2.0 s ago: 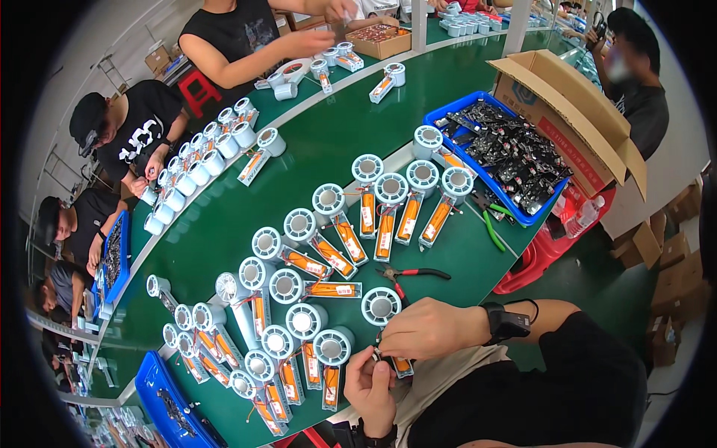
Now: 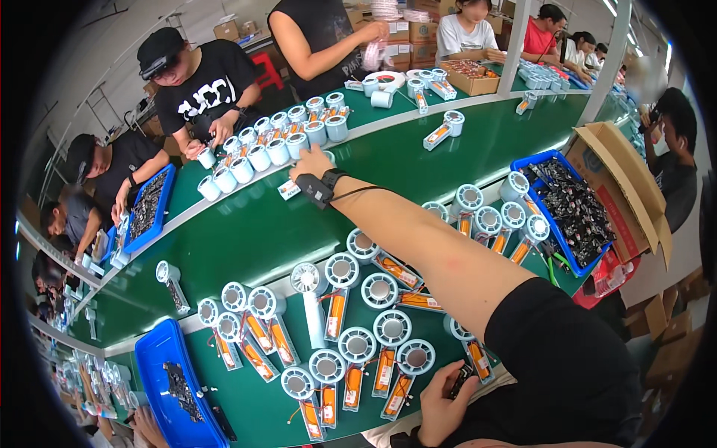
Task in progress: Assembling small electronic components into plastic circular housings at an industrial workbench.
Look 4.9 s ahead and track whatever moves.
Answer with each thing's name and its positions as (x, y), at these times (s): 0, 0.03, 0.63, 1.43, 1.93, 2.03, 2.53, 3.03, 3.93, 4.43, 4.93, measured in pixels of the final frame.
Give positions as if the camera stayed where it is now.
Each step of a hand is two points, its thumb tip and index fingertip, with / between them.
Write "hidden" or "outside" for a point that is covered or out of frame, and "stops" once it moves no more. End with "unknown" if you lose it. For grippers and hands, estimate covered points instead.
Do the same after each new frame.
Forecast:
light blue fan housing with orange battery: (306, 178) (310, 175) (429, 155) (418, 155) (542, 270) (543, 300) (526, 289) stops
light blue fan housing with orange battery: (445, 129) (445, 129) (445, 129) (418, 143) (568, 257) (565, 291) (549, 280) (547, 286) stops
left hand: (476, 379)/(463, 363) (476, 379)/(463, 363) (466, 381)/(454, 366) (460, 380)/(446, 364) (469, 379)/(458, 361) (468, 380)/(457, 363) (465, 380)/(454, 360) (465, 381)/(453, 358) (465, 381)/(457, 359) stops
right hand: (306, 180)/(300, 177) (310, 179)/(305, 176) (426, 157)/(422, 151) (408, 156)/(404, 153) (551, 290)/(554, 287) (555, 315)/(555, 312) (547, 321)/(538, 316) (503, 364)/(492, 361) (475, 367)/(470, 363) (483, 366)/(479, 365) (481, 368)/(481, 364)

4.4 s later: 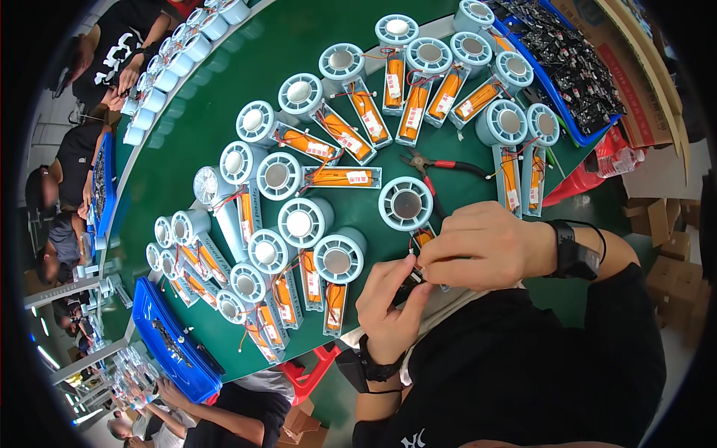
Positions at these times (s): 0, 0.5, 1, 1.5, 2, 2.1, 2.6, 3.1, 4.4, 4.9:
black circuit board: (408, 284) (410, 285) (410, 287) (416, 286) (414, 280) (414, 280) (415, 282) (421, 277) (431, 267) (414, 264)
left hand: (428, 282)/(412, 254) (427, 280)/(413, 255) (427, 280)/(414, 258) (428, 282)/(419, 258) (425, 278)/(416, 259) (424, 277)/(416, 258) (427, 276)/(419, 260) (435, 272)/(426, 257) (440, 269)/(418, 247) (434, 262)/(418, 234)
right hand: (444, 269)/(434, 272) (441, 272)/(436, 269) (442, 272)/(438, 274) (440, 270)/(436, 269) (440, 274)/(438, 262) (439, 271)/(436, 257) (436, 268)/(441, 250) (443, 268)/(451, 251) (444, 241)/(424, 244) (439, 244)/(423, 247)

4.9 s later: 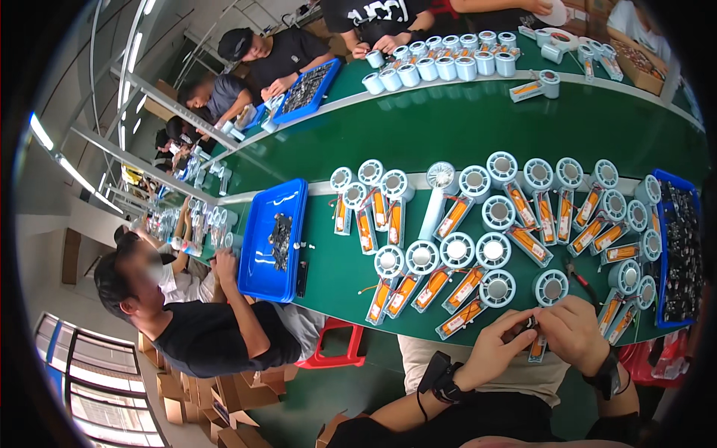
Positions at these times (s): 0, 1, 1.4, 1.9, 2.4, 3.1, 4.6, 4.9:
black circuit board: (519, 329) (517, 330) (512, 336) (510, 335) (507, 335) (511, 335) (522, 343) (535, 338)
left hand: (532, 336)/(536, 312) (522, 344)/(531, 313) (518, 348)/(527, 316) (518, 346)/(527, 317) (524, 348)/(530, 326) (520, 346)/(524, 315) (516, 345)/(520, 323) (528, 339)/(523, 328)
right hand: (547, 325)/(542, 317) (533, 336)/(536, 326) (532, 342)/(537, 338) (531, 339)/(536, 335) (537, 334)/(535, 322) (534, 344)/(536, 324) (541, 348)/(541, 328) (557, 327)/(561, 308)

